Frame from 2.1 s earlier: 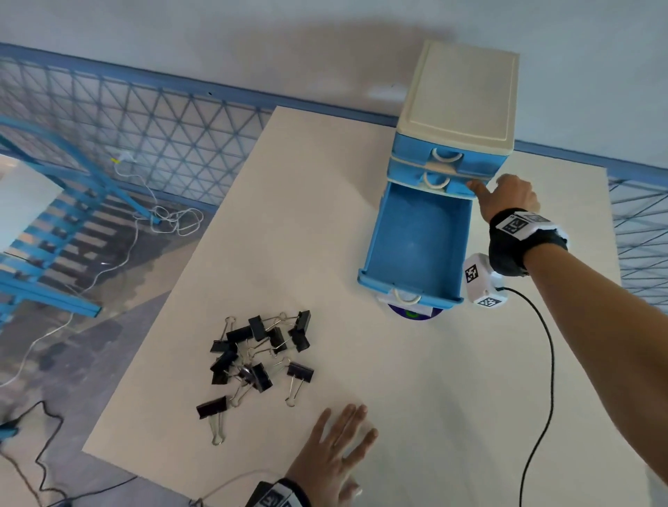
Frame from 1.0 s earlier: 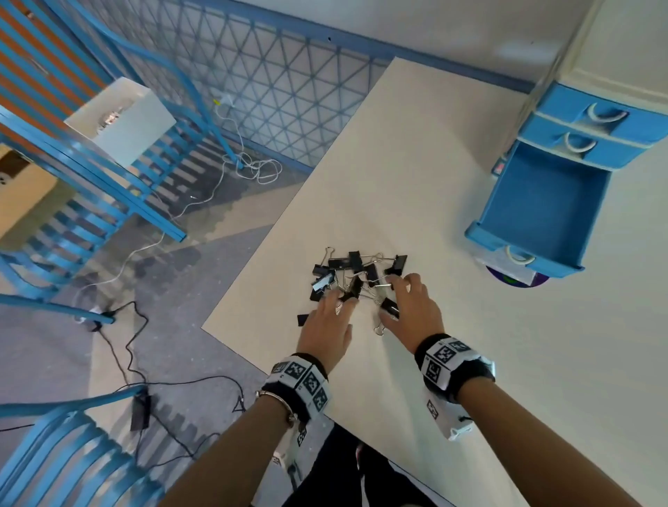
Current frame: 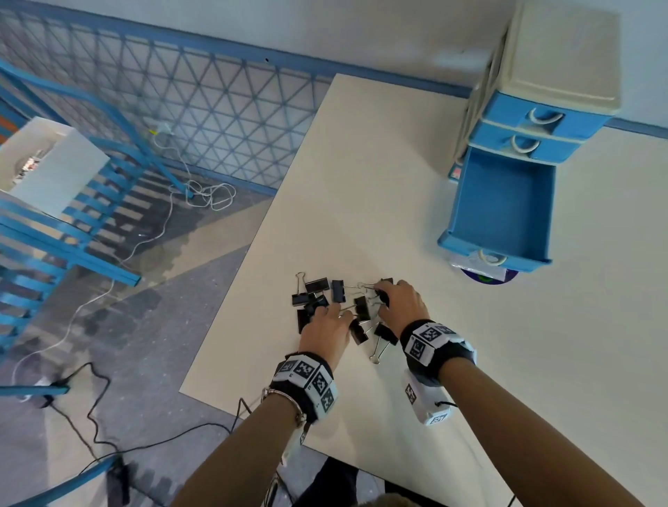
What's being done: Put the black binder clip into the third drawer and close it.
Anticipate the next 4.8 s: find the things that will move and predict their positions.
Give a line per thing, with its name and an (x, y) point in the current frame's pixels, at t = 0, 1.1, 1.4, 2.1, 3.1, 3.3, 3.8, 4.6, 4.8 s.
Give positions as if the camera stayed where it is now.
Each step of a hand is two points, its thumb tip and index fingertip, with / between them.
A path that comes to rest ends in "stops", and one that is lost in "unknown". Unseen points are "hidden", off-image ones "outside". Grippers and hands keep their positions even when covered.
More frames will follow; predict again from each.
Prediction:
bunch of black binder clips: (384, 290) (421, 297) (501, 235) (520, 205) (520, 205) (520, 205) (520, 205) hidden hidden
bunch of black binder clips: (339, 313) (363, 320) (425, 279) (481, 208) (481, 208) (481, 208) (481, 208) (481, 208) hidden
bunch of black binder clips: (384, 335) (384, 335) (384, 335) (384, 335) (380, 315) (362, 302) (352, 305) (522, 207) (518, 206)
bunch of black binder clips: (304, 319) (304, 319) (304, 319) (304, 319) (304, 325) (308, 326) (308, 328) (446, 244) (486, 209)
left hand: (346, 324)/(347, 310) (368, 358)/(373, 331) (442, 287)/(439, 265) (359, 300)/(367, 282) (304, 344)/(298, 317) (304, 339)/(306, 304) (304, 336)/(305, 313) (459, 248)/(451, 227) (496, 214)/(481, 195)
right hand: (386, 304)/(375, 286) (432, 302)/(422, 290) (508, 236)/(505, 221) (426, 285)/(419, 271) (381, 321)/(374, 305) (367, 310)/(355, 287) (376, 309)/(363, 294) (522, 216)/(519, 202) (520, 210)/(524, 198)

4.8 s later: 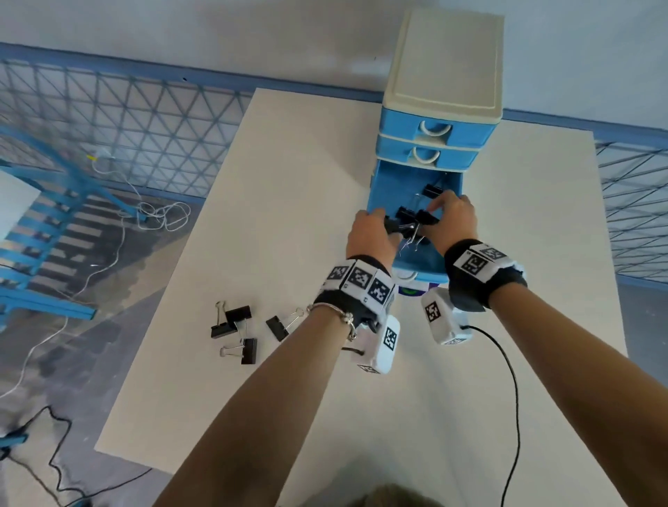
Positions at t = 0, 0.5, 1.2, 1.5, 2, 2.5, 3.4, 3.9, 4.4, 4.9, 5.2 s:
bunch of black binder clips: (231, 322) (231, 322) (236, 315) (227, 340) (237, 358) (324, 297) hidden hidden hidden hidden hidden
bunch of black binder clips: (265, 339) (262, 341) (259, 343) (250, 353) (263, 364) (384, 294) hidden hidden hidden hidden hidden
left hand: (397, 232)/(384, 212) (289, 310)/(292, 278) (227, 339)/(247, 306) (228, 349)/(234, 326) (237, 359)/(238, 339) (325, 303)/(334, 280) (393, 248)/(407, 233) (371, 199)/(378, 199) (391, 277)/(393, 256) (305, 409)/(322, 365) (309, 408)/(315, 364)
right hand: (425, 223)/(430, 210) (335, 256)/(328, 226) (281, 335)/(269, 315) (256, 355)/(257, 324) (287, 375)/(270, 355) (373, 301)/(368, 277) (430, 256)/(436, 216) (434, 243)/(437, 214) (417, 260)/(419, 242) (417, 246)/(426, 216) (431, 281)/(457, 237)

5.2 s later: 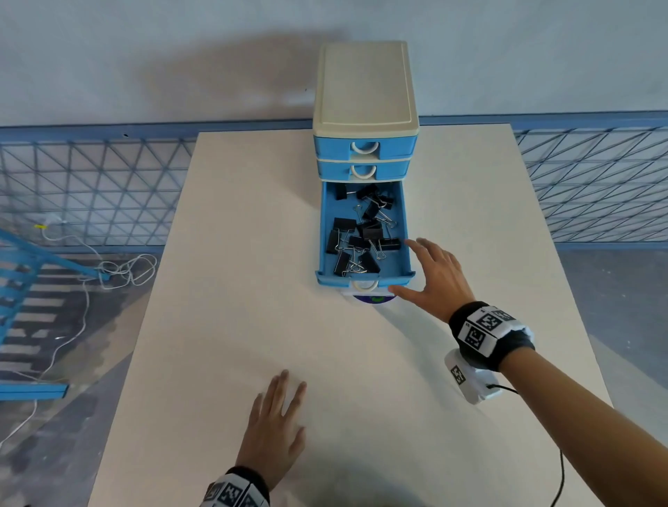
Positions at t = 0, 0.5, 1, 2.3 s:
blue plastic drawer: (364, 235) (363, 235) (366, 223) (362, 191)
left hand: (300, 436)/(300, 390) (307, 437)/(300, 387) (310, 436)/(301, 378) (299, 402)/(302, 380)
right hand: (391, 285)/(407, 240) (383, 279)/(403, 253) (381, 257)/(409, 234) (380, 183)/(403, 193)

